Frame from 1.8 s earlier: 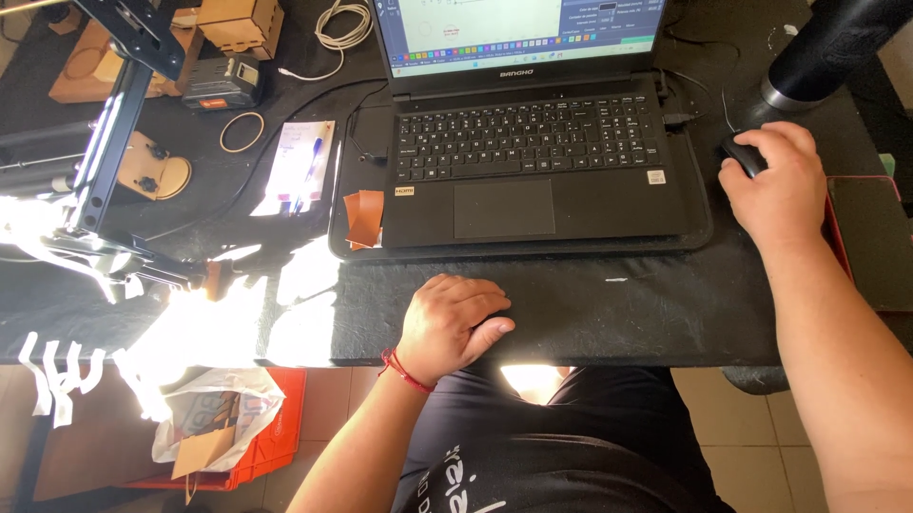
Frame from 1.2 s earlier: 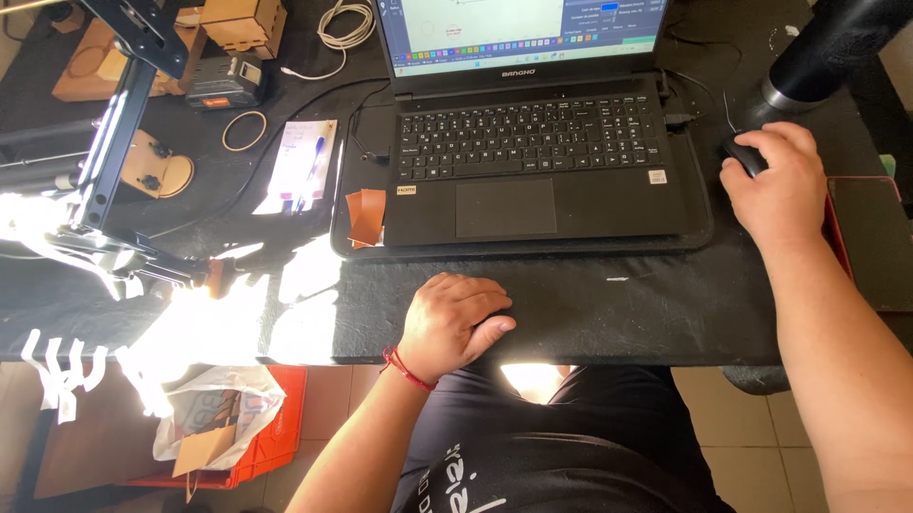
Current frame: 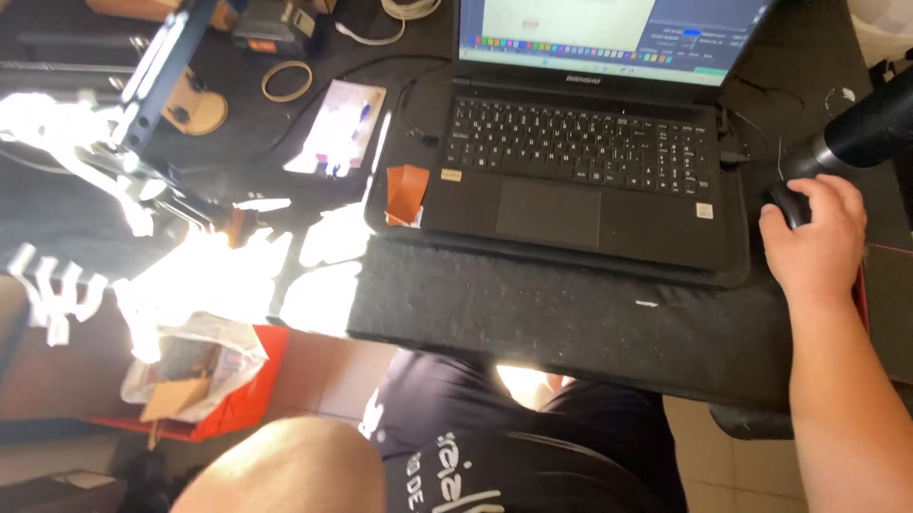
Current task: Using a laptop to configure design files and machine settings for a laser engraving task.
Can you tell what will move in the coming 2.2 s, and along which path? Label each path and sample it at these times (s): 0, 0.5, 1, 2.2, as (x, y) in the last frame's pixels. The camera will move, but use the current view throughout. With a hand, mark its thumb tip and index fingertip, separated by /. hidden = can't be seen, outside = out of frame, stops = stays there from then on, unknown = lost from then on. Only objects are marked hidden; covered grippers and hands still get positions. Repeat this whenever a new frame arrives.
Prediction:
black wired computer mouse: (792, 205) (810, 199) (803, 205) (806, 210)
right hand: (774, 211)/(791, 189) (796, 207)/(812, 183) (790, 211)/(805, 191) (788, 212)/(803, 195)

